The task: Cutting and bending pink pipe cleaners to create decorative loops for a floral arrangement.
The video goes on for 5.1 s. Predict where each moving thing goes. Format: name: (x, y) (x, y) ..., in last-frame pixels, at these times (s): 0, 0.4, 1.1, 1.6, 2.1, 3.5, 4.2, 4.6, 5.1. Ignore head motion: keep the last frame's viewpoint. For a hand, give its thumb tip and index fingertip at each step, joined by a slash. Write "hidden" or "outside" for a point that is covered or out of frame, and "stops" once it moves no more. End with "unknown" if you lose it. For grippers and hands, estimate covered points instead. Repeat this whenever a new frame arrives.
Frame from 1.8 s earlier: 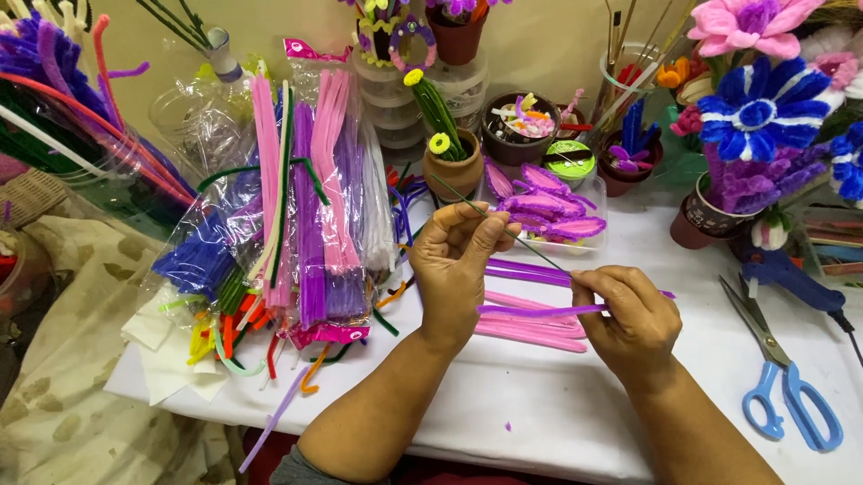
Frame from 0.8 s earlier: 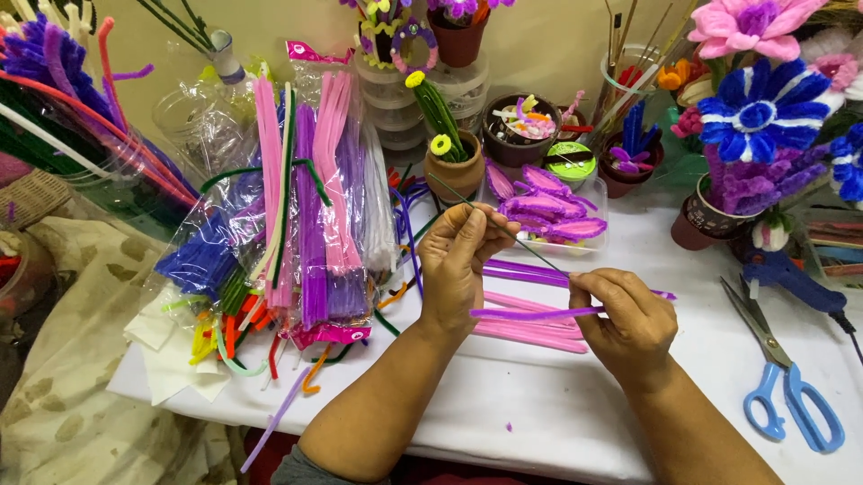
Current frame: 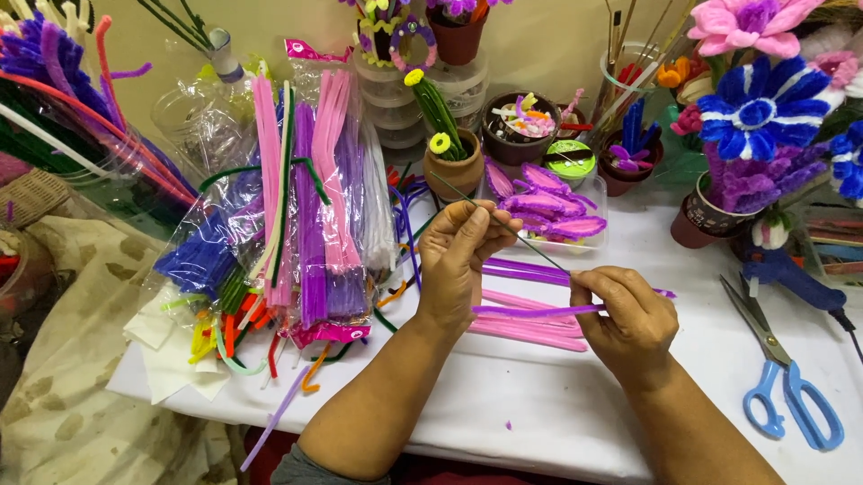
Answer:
thin green floral wire: (504, 226) (503, 228) (517, 230) (527, 234) (536, 235) (563, 322) (585, 340) (604, 283) (605, 291)
purple pipe cleaner: (574, 310) (575, 312) (575, 308) (569, 312) (573, 299) (621, 273) (611, 271) (611, 272) (610, 264)
left hand: (482, 213)/(492, 207) (463, 202)/(476, 200) (516, 224)/(522, 222) (529, 230)/(537, 232) (548, 242)/(555, 242) (524, 303)/(521, 312) (544, 329)/(539, 329) (555, 296)/(554, 292) (555, 301)/(555, 297)
right hand: (578, 271)/(574, 280) (578, 273)/(581, 279) (566, 280)/(568, 279) (558, 285)/(550, 273) (562, 277)/(558, 271) (589, 286)/(575, 291) (589, 275)/(569, 281) (584, 265)/(567, 261) (597, 253)/(579, 253)

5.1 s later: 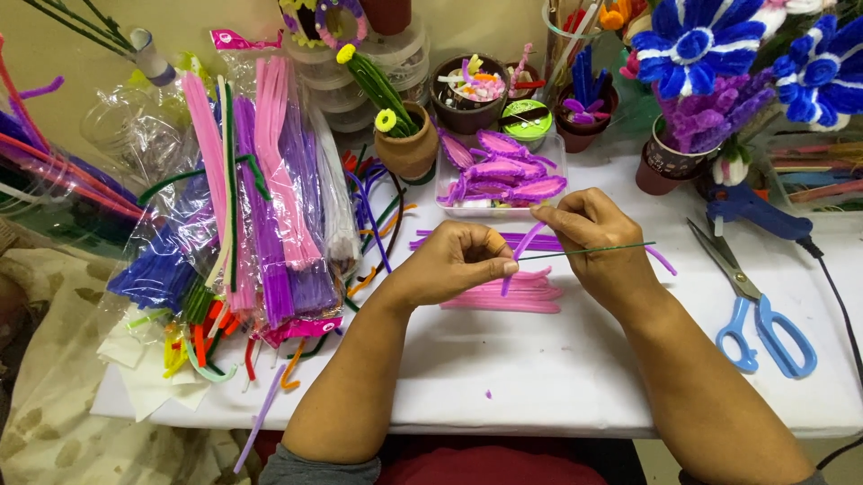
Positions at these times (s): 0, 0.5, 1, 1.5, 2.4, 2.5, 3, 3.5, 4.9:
thin green floral wire: (564, 252) (516, 196) (561, 295) (543, 262) (511, 205) (508, 199) hidden hidden hidden
purple pipe cleaner: (566, 224) (577, 263) (579, 231) (571, 258) (524, 241) (528, 255) (548, 236) (538, 248) (516, 253)
left hand: (516, 268)/(517, 265) (494, 218)/(489, 214) (524, 288)/(524, 282) (488, 234)/(488, 236) (496, 223)/(490, 211) (491, 216)/(491, 199) (513, 266)/(517, 260) (496, 279)/(501, 281) (493, 268)/(499, 260)
right hand: (553, 214)/(536, 217) (519, 253)/(516, 258) (551, 228)/(550, 225) (520, 261)/(516, 265) (523, 244)/(515, 237) (514, 263)/(504, 251) (537, 229)/(533, 225) (528, 251)/(524, 246) (523, 256)/(517, 256)

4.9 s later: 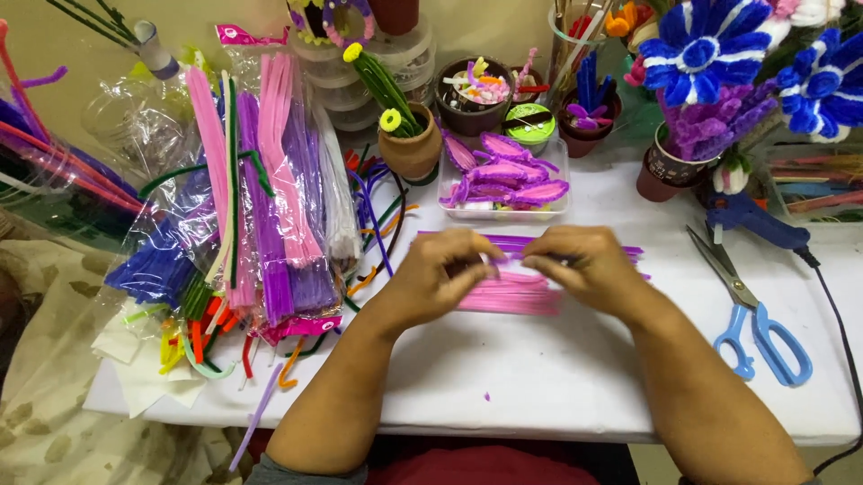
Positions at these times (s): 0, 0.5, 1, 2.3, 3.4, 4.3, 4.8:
purple pipe cleaner: (520, 256) (531, 260) (535, 261) (520, 257) (531, 252) (513, 264) (510, 241)
left hand: (498, 271)/(505, 263) (501, 290)/(511, 283) (496, 288)/(504, 289) (500, 278)/(512, 269) (489, 274)/(518, 270) (458, 252)/(495, 255) (454, 235)/(488, 234)
right hand: (527, 259)/(521, 259) (539, 255)/(533, 253) (546, 252)/(541, 250) (532, 250)/(524, 249) (544, 238)/(537, 239) (537, 269)/(528, 269) (530, 276)/(517, 277)

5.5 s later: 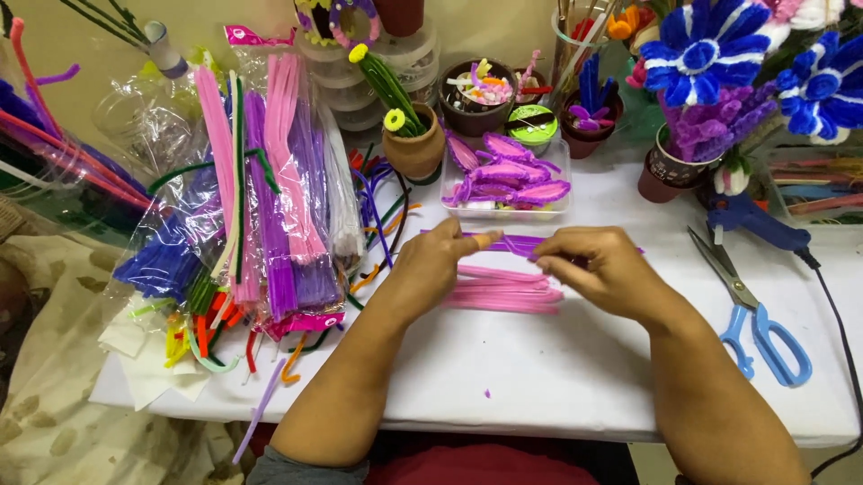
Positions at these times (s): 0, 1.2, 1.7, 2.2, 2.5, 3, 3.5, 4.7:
purple pipe cleaner: (514, 248) (507, 232) (511, 211) (545, 276) (512, 212) (520, 213) (529, 238) (517, 228)
left hand: (455, 248)/(492, 246) (454, 235)/(480, 230) (465, 239)/(479, 240) (481, 283)/(513, 282) (459, 233)/(465, 249) (468, 236)/(481, 249) (480, 258)/(503, 256) (472, 244)/(479, 255)
right hand: (538, 262)/(530, 261) (529, 266)/(519, 265) (539, 245)/(534, 246) (562, 235)/(556, 236) (541, 256)/(535, 256) (551, 245)/(543, 247) (554, 232)/(548, 238) (548, 229)/(545, 241)

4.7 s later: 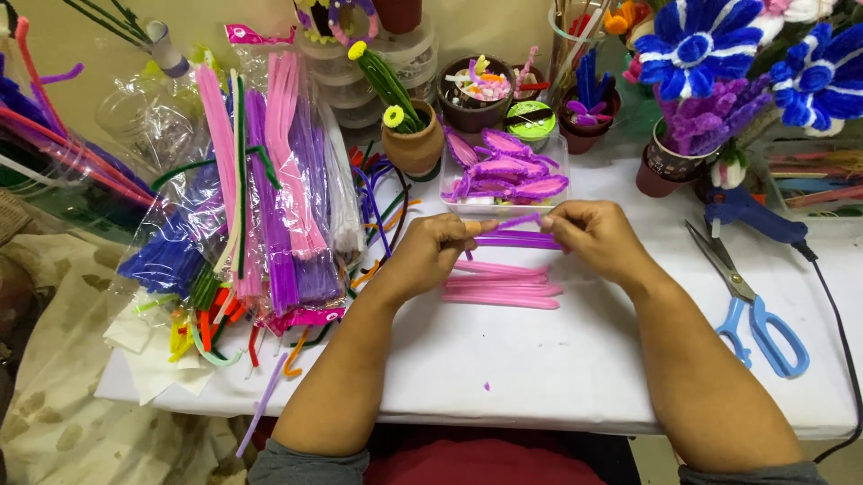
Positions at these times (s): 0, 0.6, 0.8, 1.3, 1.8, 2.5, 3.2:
left hand: (473, 237)/(479, 248) (475, 242)/(494, 234) (462, 235)/(472, 249) (477, 250)/(498, 234) (477, 238)/(478, 253) (473, 239)/(469, 232) (472, 237)/(474, 238)
right hand: (547, 222)/(544, 234) (550, 219)/(544, 230) (544, 225)/(540, 238) (554, 217)/(550, 232) (551, 236)/(539, 224) (560, 224)/(556, 219) (561, 224)/(558, 230)

